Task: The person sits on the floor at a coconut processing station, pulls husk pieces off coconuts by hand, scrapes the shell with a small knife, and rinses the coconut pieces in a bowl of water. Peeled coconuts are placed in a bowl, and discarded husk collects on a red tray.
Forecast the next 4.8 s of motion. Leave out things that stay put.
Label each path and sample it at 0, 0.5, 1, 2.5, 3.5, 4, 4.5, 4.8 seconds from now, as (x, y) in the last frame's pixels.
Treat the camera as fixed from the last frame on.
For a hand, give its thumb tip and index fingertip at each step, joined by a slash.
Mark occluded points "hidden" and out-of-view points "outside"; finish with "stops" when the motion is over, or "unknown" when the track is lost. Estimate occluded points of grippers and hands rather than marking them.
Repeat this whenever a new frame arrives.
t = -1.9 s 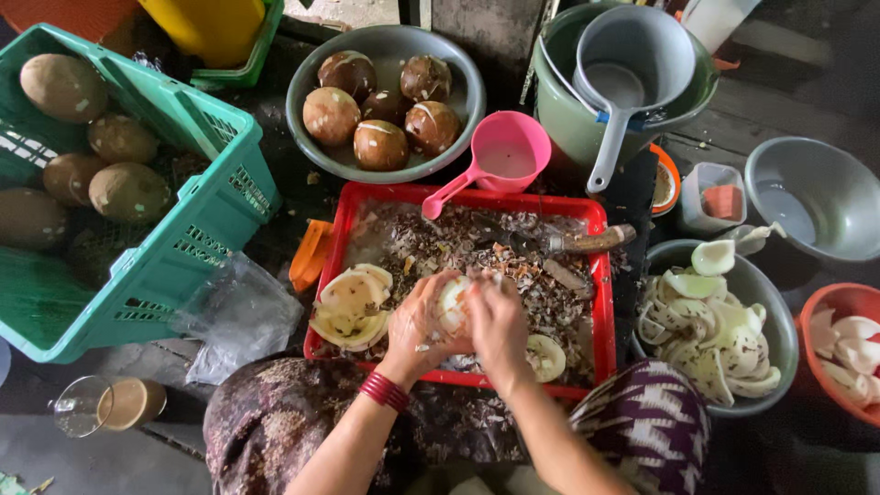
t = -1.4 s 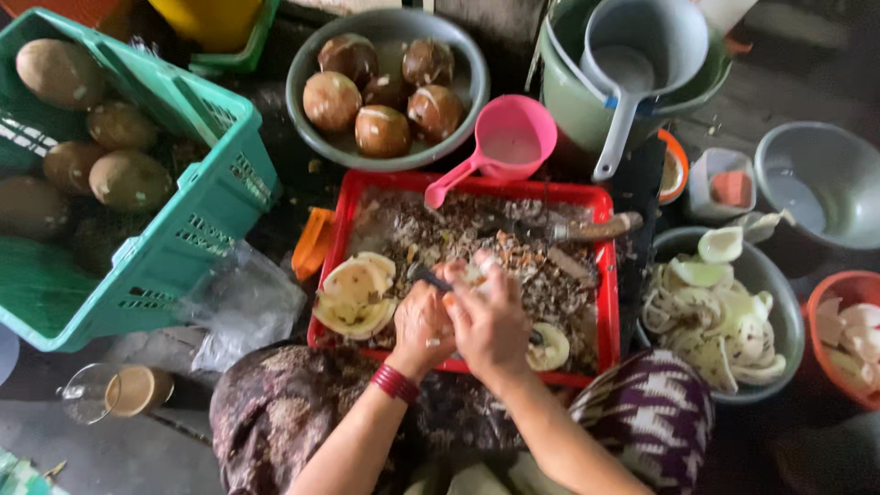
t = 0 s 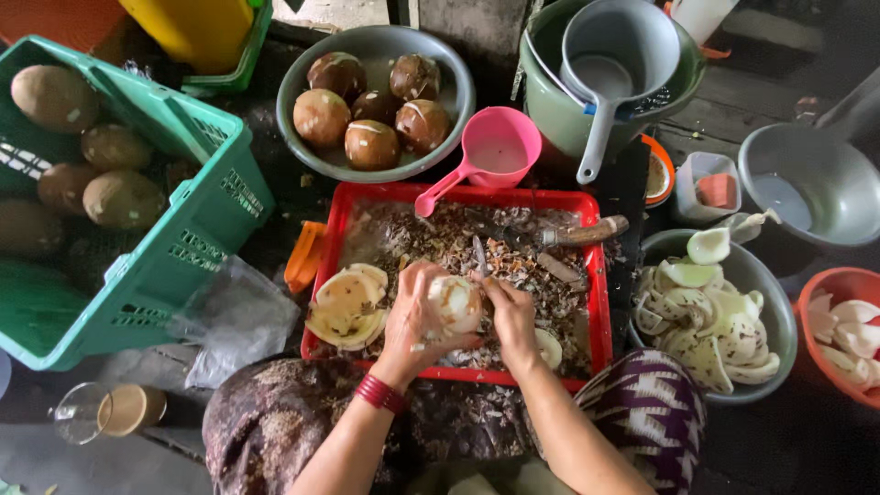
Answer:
peeled white coconut: (452, 304) (452, 301) (455, 301) (409, 276) (409, 278) (410, 274) (418, 279) (423, 279)
small black peeler: (480, 257) (436, 277) (485, 258) (541, 261) hidden hidden hidden hidden
small wooden-handled knife: (538, 257) (538, 257) (538, 257) hidden (447, 306) (447, 296) (502, 295) (453, 297)
left hand: (473, 342)/(445, 269) (470, 313)/(448, 273) (476, 344)/(442, 273) (404, 288)/(388, 249) (371, 266)/(409, 256) (359, 267)/(420, 255) (408, 291)/(398, 243) (416, 298)/(399, 254)
right hand: (483, 286)/(469, 282) (461, 287)/(462, 273) (495, 288)/(483, 280) (548, 271)/(550, 252) (471, 337)/(465, 324) (456, 327)/(465, 314) (469, 325)/(465, 316) (466, 323)/(476, 316)

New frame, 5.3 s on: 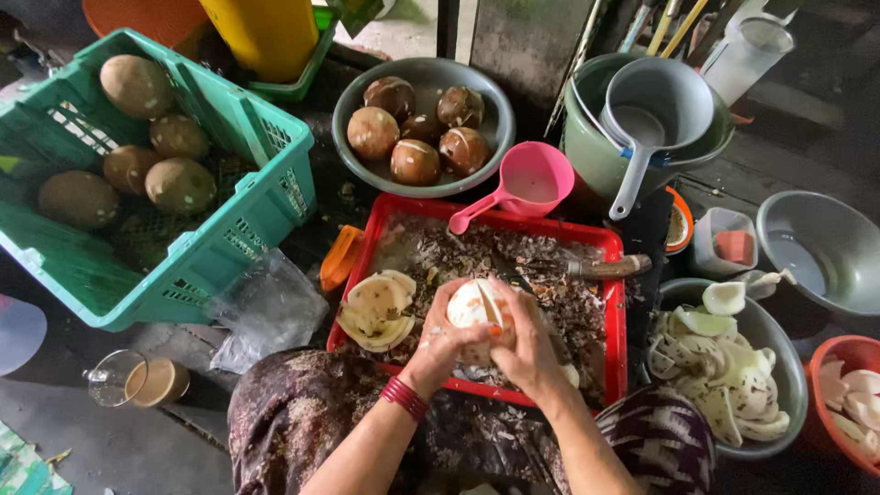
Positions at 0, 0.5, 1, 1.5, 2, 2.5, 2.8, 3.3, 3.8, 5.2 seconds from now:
peeled white coconut: (477, 313) (459, 316) (488, 314) (489, 344) (396, 360) (440, 236) (461, 225) (520, 219) (515, 200) (879, 402)
white coconut half: hidden (556, 302) (505, 328) (503, 350) (543, 316) (529, 241) (522, 202) (551, 281) (526, 297) (878, 426)
small wooden-handled knife: (525, 286) (531, 285) (537, 284) stops
left hand: (488, 334)/(473, 283) (425, 309)/(460, 292) (479, 325)/(469, 286) (468, 357)/(478, 292) (386, 360)/(399, 329) (446, 220)/(434, 192) (480, 216)/(458, 183) (527, 206)/(523, 192) (521, 183)/(526, 161) (471, 292)/(469, 267)
right hand: (491, 346)/(492, 285) (555, 314)/(538, 282) (500, 322)/(492, 313) (503, 351)/(496, 302) (533, 312)/(522, 287) (527, 214)/(531, 204) (526, 185)/(524, 169) (555, 266)/(574, 253) (551, 284)/(543, 263) (852, 343)/(812, 324)

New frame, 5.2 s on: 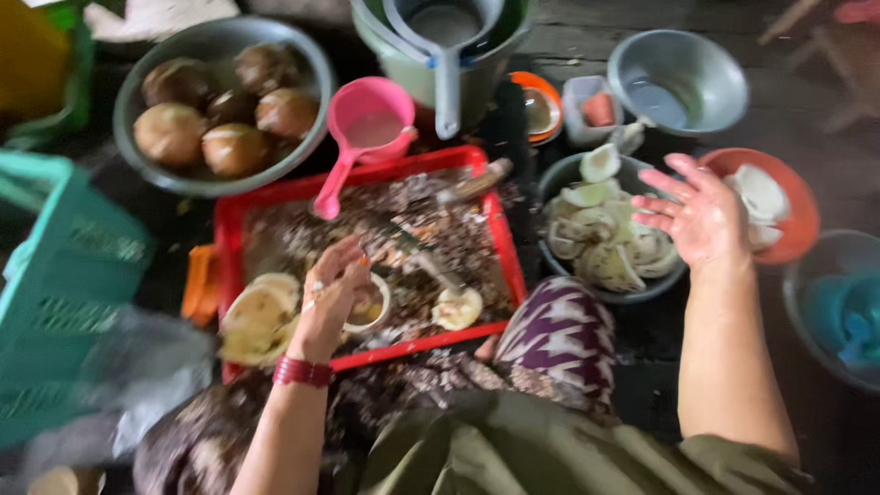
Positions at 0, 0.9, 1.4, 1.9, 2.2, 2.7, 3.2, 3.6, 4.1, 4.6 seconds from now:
small black peeler: hidden (409, 267) (407, 267) (439, 259) (448, 265) (461, 258) (479, 274) (466, 256) (454, 243) (447, 228)
dark brown coconut: (179, 85) (179, 85) (179, 85) (179, 85) (179, 85) (188, 82) (194, 87) (168, 67) (199, 55) (250, 121)
brown coconut with white stripe: (235, 148) (235, 148) (235, 148) (247, 151) (258, 151) (258, 151) (258, 151) (258, 151) (258, 151) hidden
light brown coconut: (171, 133) (171, 133) (171, 133) (171, 133) (196, 148) (175, 141) stops
left hand: (362, 262)/(355, 238) (299, 293)/(286, 276) (304, 289)/(292, 274) (310, 157)/(238, 142) (257, 134)/(247, 166) (243, 130)/(207, 82) (202, 111)/(198, 63) (131, 66)/(157, 64) (155, 42)/(173, 46) (263, 128)/(235, 127)
right hand: (697, 168)/(667, 163) (440, 275)/(428, 261) (432, 275)/(428, 263) (466, 252)/(460, 260) (473, 257)/(466, 267) (473, 254)/(475, 258) (477, 259)/(478, 260) (473, 254)/(470, 251) (466, 239)/(465, 255) (462, 248)/(465, 235)

